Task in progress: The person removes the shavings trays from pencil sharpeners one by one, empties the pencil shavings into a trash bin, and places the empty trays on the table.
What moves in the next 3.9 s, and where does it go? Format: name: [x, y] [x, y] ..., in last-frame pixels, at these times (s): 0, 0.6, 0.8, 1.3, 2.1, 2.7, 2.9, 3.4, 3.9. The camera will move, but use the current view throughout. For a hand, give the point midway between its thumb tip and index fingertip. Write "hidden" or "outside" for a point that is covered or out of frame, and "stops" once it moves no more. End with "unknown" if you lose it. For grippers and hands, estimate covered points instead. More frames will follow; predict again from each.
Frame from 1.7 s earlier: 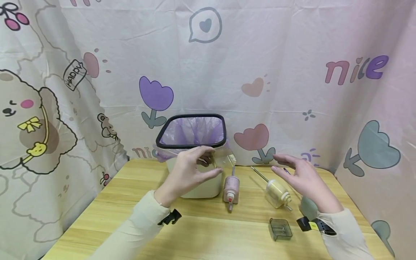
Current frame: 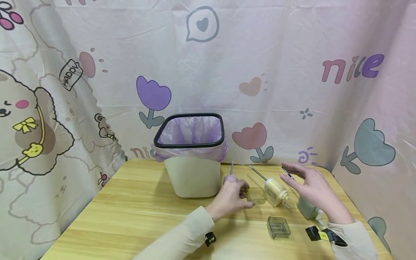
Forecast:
clear yellow shavings tray: [255, 196] [258, 198] [259, 200] [260, 203] stops
left hand: [249, 200] [252, 204] [252, 206] [254, 209] [255, 211] [256, 212] [255, 212] [254, 208] [249, 204]

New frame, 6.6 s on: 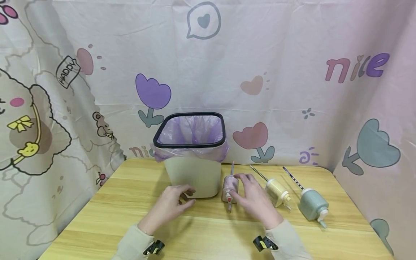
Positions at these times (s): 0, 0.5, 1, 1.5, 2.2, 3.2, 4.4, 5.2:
pink pencil sharpener with purple pencil: [230, 188] [229, 187] [229, 187] [229, 187] [231, 187] [236, 185] [255, 178] [263, 181]
clear pinkish shavings tray: [228, 197] hidden hidden hidden hidden [232, 193] [247, 183] [253, 186]
left hand: [190, 200] [189, 202] [191, 205] [193, 207] [194, 207] [194, 209] [202, 203] [210, 202]
right hand: [229, 185] [225, 188] [222, 188] [222, 189] [224, 188] [234, 185] [256, 175] [265, 178]

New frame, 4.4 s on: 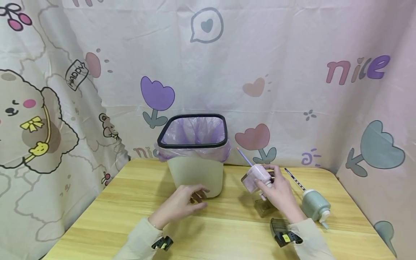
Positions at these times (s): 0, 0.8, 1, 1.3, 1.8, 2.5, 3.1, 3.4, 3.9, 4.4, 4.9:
pink pencil sharpener with purple pencil: [257, 178] [265, 181] [264, 184] [263, 187] [258, 191] [249, 194] [245, 196] [243, 197] [239, 199] [237, 202] [236, 202]
clear pinkish shavings tray: [248, 183] [255, 186] [254, 189] [252, 192] [248, 195] [239, 199] [234, 202] [231, 203] [227, 204] [225, 205] [223, 206]
left hand: [204, 202] [212, 201] [213, 201] [216, 201] [220, 201] [226, 201] [228, 203] [228, 205] [227, 205] [224, 208] [223, 209]
right hand: [258, 175] [266, 178] [265, 180] [264, 184] [259, 188] [248, 192] [242, 195] [240, 197] [236, 200] [233, 202] [232, 203]

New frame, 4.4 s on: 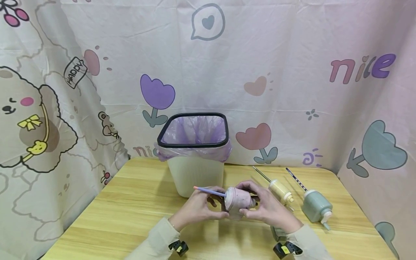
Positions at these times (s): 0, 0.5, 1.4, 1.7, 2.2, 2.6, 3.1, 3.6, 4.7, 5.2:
clear pinkish shavings tray: [226, 206] [224, 207] [221, 206] [220, 206] [219, 205] [217, 206] [212, 210] [211, 209] [212, 205] [210, 203]
left hand: [225, 209] [224, 209] [217, 207] [215, 208] [210, 207] [206, 208] [202, 211] [201, 211] [202, 208] [200, 206]

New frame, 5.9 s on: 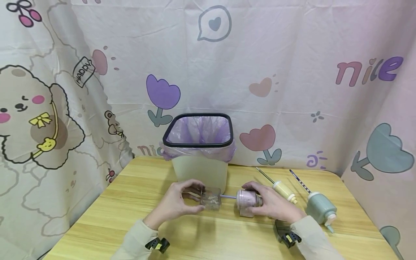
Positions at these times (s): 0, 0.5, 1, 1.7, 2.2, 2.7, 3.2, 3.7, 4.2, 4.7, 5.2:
clear pinkish shavings tray: [211, 199] [206, 189] [202, 178] [197, 161] [196, 152] [192, 142] [191, 134] [191, 127] [191, 125] [193, 127] [195, 129]
left hand: [200, 201] [195, 192] [190, 181] [185, 162] [184, 153] [179, 143] [178, 133] [180, 125] [184, 124] [186, 126] [191, 124]
right hand: [241, 201] [245, 187] [249, 168] [235, 147] [224, 136] [224, 137] stops

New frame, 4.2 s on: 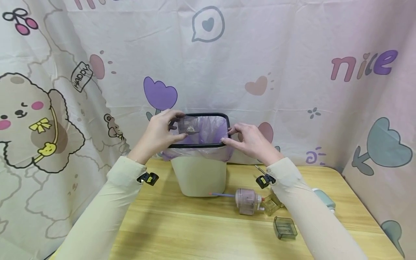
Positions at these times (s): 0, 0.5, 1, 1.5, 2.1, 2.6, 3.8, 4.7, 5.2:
clear pinkish shavings tray: [188, 126] [189, 127] [191, 129] [195, 132] [195, 134] [191, 130] [196, 136] [217, 176] [218, 194]
left hand: [180, 125] [183, 127] [187, 125] [189, 126] [190, 128] [186, 125] [185, 140] [207, 178] [209, 197]
right hand: [221, 139] [222, 138] [221, 139] [221, 139] [221, 138] [222, 138] [223, 138] [233, 146] [238, 151]

